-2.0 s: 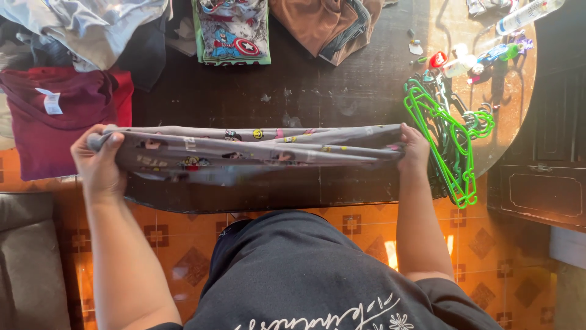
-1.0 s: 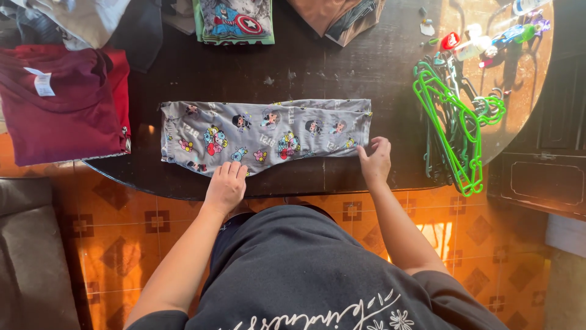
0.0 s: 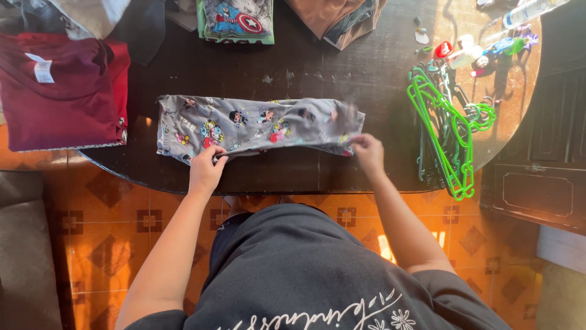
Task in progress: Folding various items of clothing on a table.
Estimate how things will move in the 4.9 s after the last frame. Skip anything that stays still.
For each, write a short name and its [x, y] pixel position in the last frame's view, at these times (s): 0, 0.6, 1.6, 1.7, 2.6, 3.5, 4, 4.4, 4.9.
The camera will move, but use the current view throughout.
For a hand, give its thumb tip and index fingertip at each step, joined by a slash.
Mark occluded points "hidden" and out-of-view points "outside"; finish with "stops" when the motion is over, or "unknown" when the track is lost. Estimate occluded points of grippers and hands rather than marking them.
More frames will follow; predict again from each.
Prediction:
grey cartoon-print pants: [261, 126] [265, 123] [272, 106] [273, 124] [272, 143] [243, 139] [240, 140] [242, 137] [248, 141]
left hand: [227, 158]/[223, 153] [209, 144]/[211, 134] [198, 133]/[201, 126] [219, 166]/[217, 150] [241, 140]/[208, 112] [260, 144]/[258, 126] [191, 147]/[150, 136] [209, 142]/[195, 125] [275, 140]/[250, 133]
right hand: [354, 145]/[352, 139] [369, 131]/[368, 129] [388, 126]/[375, 113] [375, 143]/[364, 135] [366, 150]/[391, 144] [282, 149]/[281, 136] [248, 157]/[245, 129] [286, 137]/[304, 117] [301, 144]/[315, 130]

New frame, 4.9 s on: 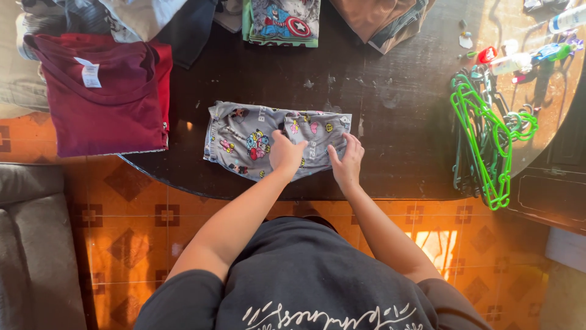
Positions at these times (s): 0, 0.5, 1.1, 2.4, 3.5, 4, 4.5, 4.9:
grey cartoon-print pants: [277, 142] [291, 149] [281, 146] [255, 143] [301, 152] [311, 155] [340, 117] [325, 124]
left hand: [305, 142]/[279, 133] [371, 156]/[369, 145] [335, 154]/[331, 146] [217, 146]/[204, 143] [292, 159]/[287, 129] [304, 138]/[294, 132] [312, 122]/[306, 106] [303, 134]/[293, 107]
right hand: [330, 147]/[345, 133] [394, 140]/[366, 139] [346, 141]/[349, 137] [262, 162]/[260, 132] [317, 169]/[319, 149] [319, 159]/[328, 150] [399, 117]/[369, 120] [338, 124]/[328, 127]

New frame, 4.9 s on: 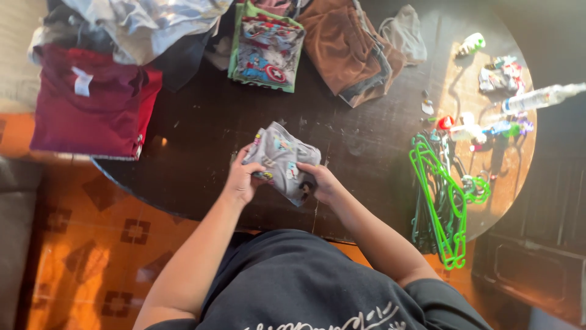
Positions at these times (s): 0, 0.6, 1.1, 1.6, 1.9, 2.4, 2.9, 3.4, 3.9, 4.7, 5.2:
grey cartoon-print pants: [284, 162] [205, 112] [203, 99] [183, 84] [174, 67] stops
blue patterned shorts: [179, 18] [179, 18] [179, 18] [179, 18] [179, 18] outside [227, 111] [274, 175] [284, 186] [297, 201] [312, 199]
pale green plastic hanger: hidden hidden hidden outside outside [227, 8] [231, 65] [300, 161] [319, 187] [428, 197] [425, 196]
left hand: [263, 168]/[259, 144] [189, 124]/[183, 102] [191, 86]/[185, 79] [174, 82]/[158, 70] [159, 87]/[154, 74] [128, 77]/[127, 65] [168, 61]/outside [267, 148]/[266, 137] [254, 131]/[267, 122] [308, 177]/[307, 186] [326, 173]/[331, 179]
right hand: [300, 164]/[292, 166] [233, 89]/[226, 92] [221, 87]/[229, 87] [197, 86]/[192, 71] [230, 20]/[237, 22] outside [295, 131]/[293, 116] [316, 170]/[318, 160] [344, 204]/[338, 211] [443, 198]/[436, 203] [330, 197]/[344, 183]

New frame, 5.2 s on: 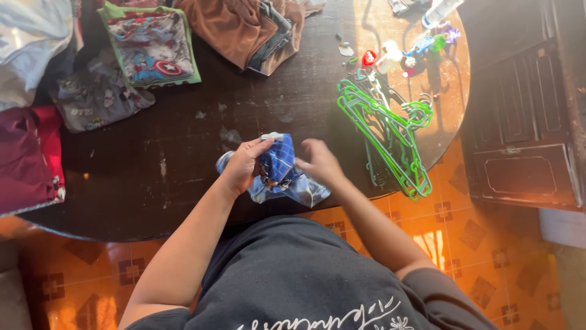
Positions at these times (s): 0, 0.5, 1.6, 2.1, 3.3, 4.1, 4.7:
blue patterned shorts: [275, 170] [251, 160] [180, 135] [186, 135] [193, 141] [232, 147] [231, 142]
left hand: [269, 138]/[278, 142] [211, 158]/[200, 157] [153, 175]/[128, 178] [132, 174]/[113, 150] [132, 194]/[129, 185] [195, 220]/[202, 199] [188, 198]/[188, 191]
right hand: [294, 162]/[305, 145] [282, 141]/[257, 142] [234, 153]/[239, 131] [229, 156]/[246, 142] [303, 105]/[293, 96] [246, 173]/[248, 160] [278, 181]/[279, 178]

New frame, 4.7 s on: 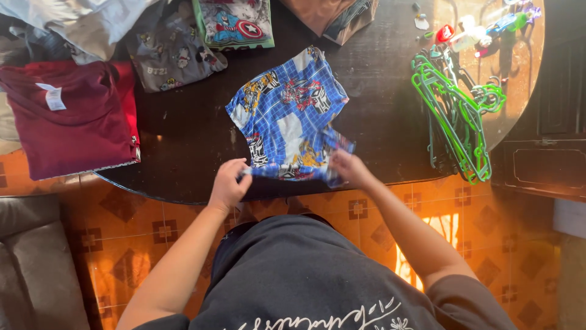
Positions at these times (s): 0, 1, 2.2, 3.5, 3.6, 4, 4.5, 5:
blue patterned shorts: [289, 121] [279, 119] [294, 62] [283, 128] stops
left hand: [249, 176]/[250, 169] [236, 128]/[229, 125] [215, 110]/[211, 106] [270, 165]/[257, 124] [270, 166]/[258, 123] [271, 169]/[257, 124] [269, 163]/[259, 134] [267, 167]/[257, 135]
right hand: [330, 165]/[331, 163] [318, 75]/[322, 73] [393, 72]/[392, 66] [326, 122]/[332, 122] [330, 122]/[334, 123] [332, 153]/[335, 149] [282, 144]/[288, 116] [335, 139]/[342, 124]

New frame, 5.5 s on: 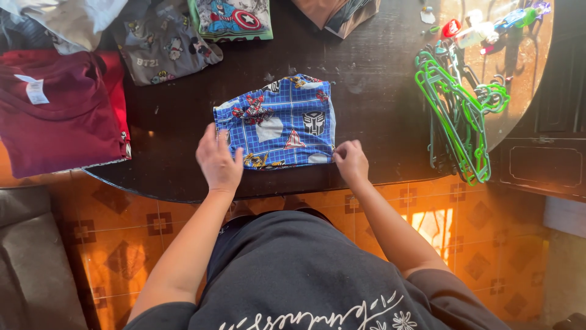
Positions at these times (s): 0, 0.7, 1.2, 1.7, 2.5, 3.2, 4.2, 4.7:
blue patterned shorts: [277, 124] [294, 121] [303, 127] [300, 128] [302, 117] [260, 127] [165, 57] [184, 71]
left hand: [241, 149]/[223, 130] [277, 146]/[270, 136] [291, 138]/[273, 122] [294, 131]/[292, 133] [299, 148]/[291, 126] [232, 124]/[254, 123] [172, 86]/[160, 58] [183, 91]/[165, 57]
right hand: [333, 155]/[338, 149] [297, 139]/[294, 122] [315, 129]/[316, 120] [322, 128]/[327, 121] [338, 106]/[330, 103] [269, 109]/[263, 108] [177, 84]/[159, 49] [192, 19]/[193, 17]

